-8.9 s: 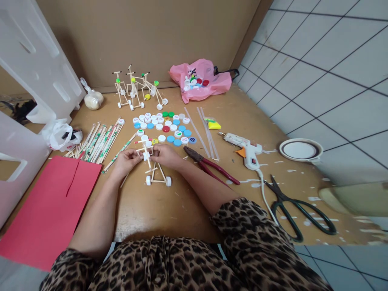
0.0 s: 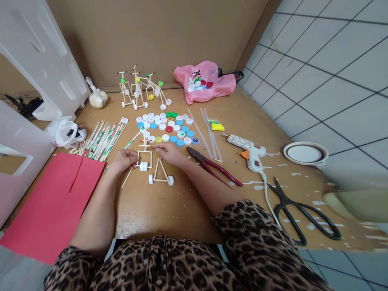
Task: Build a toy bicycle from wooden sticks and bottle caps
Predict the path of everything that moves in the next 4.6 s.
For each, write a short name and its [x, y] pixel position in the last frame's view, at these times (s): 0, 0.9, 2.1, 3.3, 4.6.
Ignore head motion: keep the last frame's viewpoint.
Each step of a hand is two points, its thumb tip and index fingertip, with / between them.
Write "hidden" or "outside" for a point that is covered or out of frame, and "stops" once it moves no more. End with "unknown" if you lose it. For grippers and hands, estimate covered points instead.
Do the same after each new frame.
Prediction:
left hand: [144, 160]/[138, 157] [139, 159]/[136, 158] [139, 159]/[137, 159] [137, 153]/[133, 156] [143, 148]/[140, 147]
right hand: [156, 150]/[147, 148] [156, 149]/[148, 148] [155, 149]/[149, 150] [162, 152]/[156, 152] [164, 165]/[157, 162]

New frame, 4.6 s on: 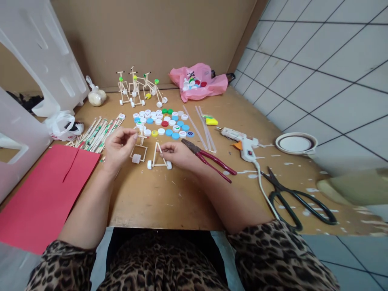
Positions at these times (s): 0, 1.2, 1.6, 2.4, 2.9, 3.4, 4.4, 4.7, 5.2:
triangular stick frame with two white cap wheels: [159, 158] [155, 161] [153, 161] [152, 163] [152, 167] [149, 166] [141, 150] stops
left hand: [138, 133]/[136, 133] [158, 150]/[152, 149] [156, 149]/[148, 147] [161, 157]/[158, 152] [159, 159]/[154, 154] [155, 156]/[146, 153] [137, 133]/[129, 135] stops
right hand: [159, 155]/[153, 152] [154, 154]/[153, 154] [157, 146]/[159, 152] [154, 161]/[152, 160] [153, 161]/[149, 159] [164, 167]/[162, 170] [144, 170]/[142, 172] [139, 172]/[140, 175] [179, 160]/[170, 159]

